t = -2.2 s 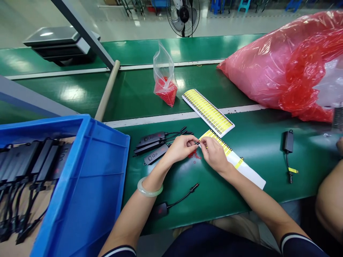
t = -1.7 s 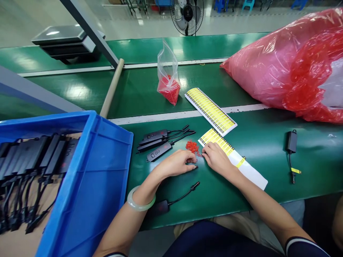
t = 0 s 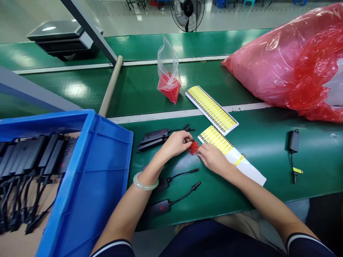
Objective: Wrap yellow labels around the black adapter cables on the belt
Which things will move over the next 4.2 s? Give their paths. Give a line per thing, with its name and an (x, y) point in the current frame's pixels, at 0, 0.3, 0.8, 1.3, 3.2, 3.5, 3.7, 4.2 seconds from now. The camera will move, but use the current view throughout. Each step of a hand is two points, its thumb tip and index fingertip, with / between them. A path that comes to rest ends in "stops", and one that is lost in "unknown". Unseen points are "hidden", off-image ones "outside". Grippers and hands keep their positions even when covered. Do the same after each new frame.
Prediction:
black adapter with cable: (156, 134) (156, 134) (156, 134) (156, 134) (156, 134) (147, 152) (144, 154) (147, 152)
left hand: (190, 142)/(193, 141) (185, 131)/(187, 131) (193, 136)/(194, 133) (192, 138)/(194, 136) (198, 130)/(198, 128) (195, 128)/(200, 122) (193, 129)/(198, 125) (191, 129)/(194, 127)
right hand: (199, 152)/(198, 155) (199, 158)/(197, 162) (197, 130)/(195, 131) (196, 134)/(192, 135) (159, 107)/(165, 104) unknown

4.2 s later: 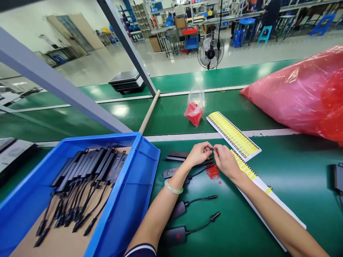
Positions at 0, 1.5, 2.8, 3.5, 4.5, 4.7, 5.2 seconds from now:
black adapter with cable: (177, 235) (177, 235) hidden hidden outside outside outside
black adapter with cable: (172, 172) (180, 169) stops
yellow label: hidden hidden (263, 199) (305, 221) (265, 199) (277, 194) (257, 227)
half-used yellow label sheet: (257, 187) (257, 187) (264, 200) (259, 193) stops
left hand: (212, 152)/(214, 151) (215, 158)/(217, 153) (253, 201)/(254, 181) (236, 227)/(236, 215) outside outside (244, 243)/(239, 234)
right hand: (215, 151)/(212, 150) (219, 153)/(216, 153) (272, 193)/(269, 184) (329, 238)/(325, 239) (259, 248)/(260, 209) (268, 228)/(268, 199) (272, 239)/(269, 235)

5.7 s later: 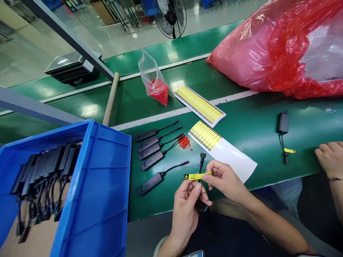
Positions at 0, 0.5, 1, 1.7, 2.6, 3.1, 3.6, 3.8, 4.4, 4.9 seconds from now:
black adapter with cable: (200, 200) (203, 198) (206, 197) (200, 199) (199, 198) (198, 198) (198, 198) (198, 198) (201, 199) (252, 137)
yellow label: (197, 176) (197, 179) (200, 185) (198, 184) (197, 184) (196, 184) (196, 185) (196, 185) (197, 187) (261, 136)
left hand: (201, 183)/(202, 181) (202, 186)/(204, 183) (203, 191)/(204, 187) (188, 187)/(190, 190) (188, 183)/(189, 189) (186, 182)/(187, 188) (187, 182)/(188, 188) (187, 183)/(187, 189) (195, 185)/(192, 179) (209, 166)/(209, 165)
right hand: (200, 178)/(207, 176) (201, 176)/(205, 172) (207, 179)/(208, 177) (204, 181)/(206, 181) (203, 184)/(206, 184) (202, 183)/(205, 184) (202, 184)/(205, 185) (202, 184)/(205, 185) (206, 186)/(208, 178) (264, 139)/(258, 137)

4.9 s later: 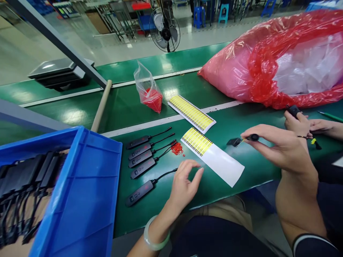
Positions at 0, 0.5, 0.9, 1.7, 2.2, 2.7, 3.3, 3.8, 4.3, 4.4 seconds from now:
black adapter with cable: (237, 141) (253, 132) stops
black adapter with cable: (142, 191) (142, 191) (142, 191) (177, 189) (222, 197) (213, 199) (215, 196) (211, 190) (212, 191) (212, 193)
yellow label: (244, 140) (269, 154) stops
yellow label: hidden hidden (211, 151) (209, 155) (236, 135) (240, 135) (208, 172) (201, 177) (207, 184) (207, 184)
left hand: (200, 169)/(200, 168) (214, 168)/(204, 148) (215, 170)/(205, 148) (177, 185)/(181, 180) (220, 201)/(222, 196) (210, 177)/(210, 176) (213, 180)/(211, 179) (209, 182)/(208, 177) (211, 186)/(212, 183) (211, 187)/(211, 184)
right hand: (245, 142)/(240, 141) (230, 147)/(227, 143) (221, 152)/(214, 148) (213, 165)/(210, 156) (231, 155)/(233, 144) (242, 156)/(241, 148) (212, 176)/(218, 173) (209, 173)/(212, 163) (212, 173)/(214, 170) (212, 173)/(214, 171)

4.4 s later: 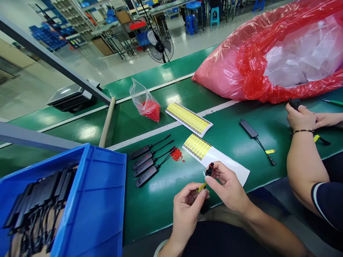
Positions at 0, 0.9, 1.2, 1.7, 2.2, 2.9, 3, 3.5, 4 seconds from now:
yellow label: (201, 188) (198, 188) (203, 196) (203, 194) (202, 195) (200, 189) stops
left hand: (206, 191)/(206, 188) (203, 192)/(203, 191) (207, 197)/(208, 197) (207, 199)/(206, 200) (206, 197)/(206, 200) (190, 192)/(191, 194) (190, 191)/(192, 195) (190, 189)/(191, 194) (191, 187)/(192, 192)
right hand: (205, 177)/(207, 175) (215, 179)/(214, 173) (206, 189)/(206, 183) (207, 183)/(210, 181) (204, 192)/(203, 185) (205, 186)/(206, 188) (205, 186)/(206, 188) (205, 186)/(206, 189) (205, 189)/(204, 192)

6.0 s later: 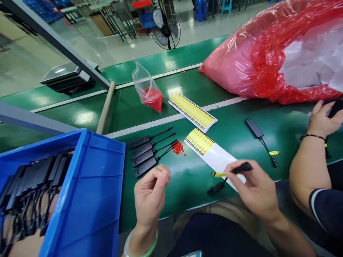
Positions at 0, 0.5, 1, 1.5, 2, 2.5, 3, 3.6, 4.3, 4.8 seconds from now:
black adapter with cable: (220, 186) (242, 129) stops
black adapter with cable: (146, 167) (146, 167) (146, 167) (146, 167) (146, 167) (174, 174) (205, 200) (198, 204) (195, 205) (197, 210)
yellow label: (218, 175) (242, 161) (256, 154) stops
yellow label: hidden hidden (209, 147) (210, 147) (236, 116) (193, 147) (208, 132) (210, 132) (211, 135) (225, 128)
left hand: (168, 172)/(169, 187) (204, 162)/(201, 157) (213, 163)/(199, 142) (215, 163)/(198, 141) (173, 164)/(169, 152) (173, 175)/(176, 168) (202, 201)/(205, 191) (198, 190)/(204, 189) (195, 187)/(200, 188) (199, 192)/(203, 193)
right hand: (228, 171)/(228, 168) (253, 151)/(242, 156) (216, 141)/(212, 134) (216, 142)/(215, 141) (244, 141)/(243, 131) (191, 164)/(195, 146) (203, 156)/(209, 138) (206, 161)/(211, 139) (198, 173)/(209, 145) (211, 153)/(223, 132)

